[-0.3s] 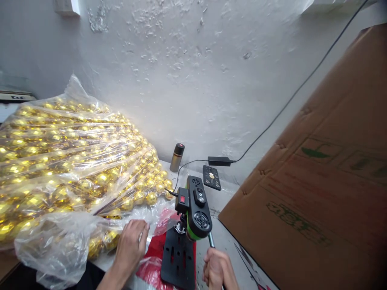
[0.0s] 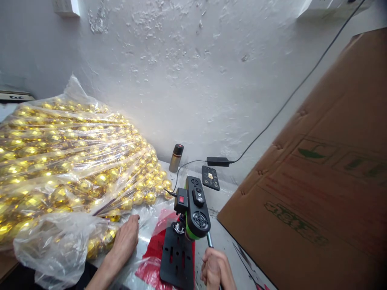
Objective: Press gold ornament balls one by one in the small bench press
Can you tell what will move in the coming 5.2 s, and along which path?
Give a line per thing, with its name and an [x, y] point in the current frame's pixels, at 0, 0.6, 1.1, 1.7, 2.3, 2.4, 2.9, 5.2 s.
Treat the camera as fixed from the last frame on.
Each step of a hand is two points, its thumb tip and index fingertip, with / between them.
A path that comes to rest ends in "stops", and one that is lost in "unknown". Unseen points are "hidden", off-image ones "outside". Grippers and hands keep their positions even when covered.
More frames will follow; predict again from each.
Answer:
gold ornament ball: hidden hidden [156, 226] [172, 245] [170, 244] [168, 240] [175, 245] [180, 253]
press lever with black grip: hidden hidden [220, 278] [226, 276] [227, 275] [227, 273] [232, 269] [212, 264]
left hand: [131, 228]/[139, 222] [142, 204]/[145, 194] [156, 223]/[157, 212] [176, 253]/[174, 235] [173, 254]/[171, 235] [171, 247]/[169, 231] [176, 258]/[177, 236] [181, 266]/[182, 242]

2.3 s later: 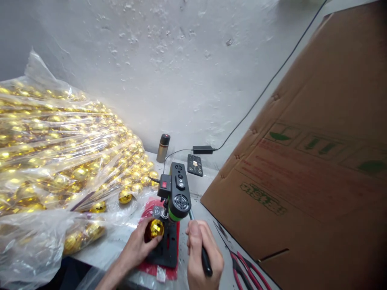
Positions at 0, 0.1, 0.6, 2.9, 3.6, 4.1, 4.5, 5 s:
gold ornament ball: [156, 229] [155, 225] [161, 229] [166, 235] [167, 234] hidden hidden hidden
gold ornament ball: [125, 197] [125, 197] [125, 197] [125, 197] [125, 197] [125, 197] [126, 195] [151, 225]
press lever with black grip: [202, 248] [203, 247] [205, 242] [191, 240] [197, 243] [199, 244] [200, 245] [203, 246]
left hand: [159, 237]/[158, 221] [157, 231]/[156, 217] [162, 240]/[163, 221] [167, 246]/[169, 225] [168, 246]/[169, 224] [125, 206]/[125, 201] [133, 196]/[129, 193] [155, 226]/[152, 215]
right hand: [194, 226]/[184, 238] [193, 224]/[184, 240] [198, 217]/[188, 238] [191, 244]/[178, 259] [193, 231]/[182, 244] unknown

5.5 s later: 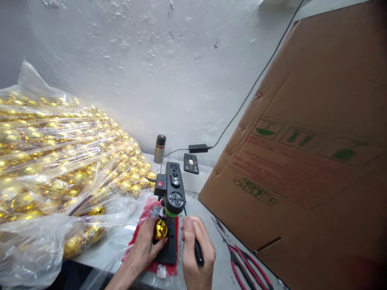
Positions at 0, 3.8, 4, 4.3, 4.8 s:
gold ornament ball: [97, 212] [102, 209] [112, 205] [133, 213] [150, 224]
press lever with black grip: [195, 242] hidden [189, 237] [193, 243] [197, 238]
left hand: [164, 237]/[162, 219] [111, 212]/[112, 201] [116, 212]/[118, 198] [139, 211]/[137, 206] [154, 222]/[152, 215]

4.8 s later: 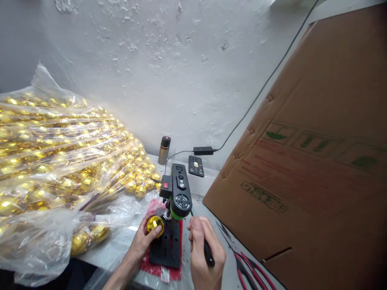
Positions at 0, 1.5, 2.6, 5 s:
gold ornament ball: [155, 226] [168, 235] [169, 236] hidden
press lever with black grip: [204, 244] [194, 246] [195, 246] [200, 226]
large clear plastic bag of gold balls: [65, 165] [65, 165] [65, 165] [35, 158]
left hand: [158, 224]/[156, 217] [171, 246]/[170, 229] [170, 247]/[171, 227] [121, 186]/[126, 190]
right hand: [194, 221]/[187, 237] [192, 240]/[181, 255] [191, 244]/[182, 257] unknown

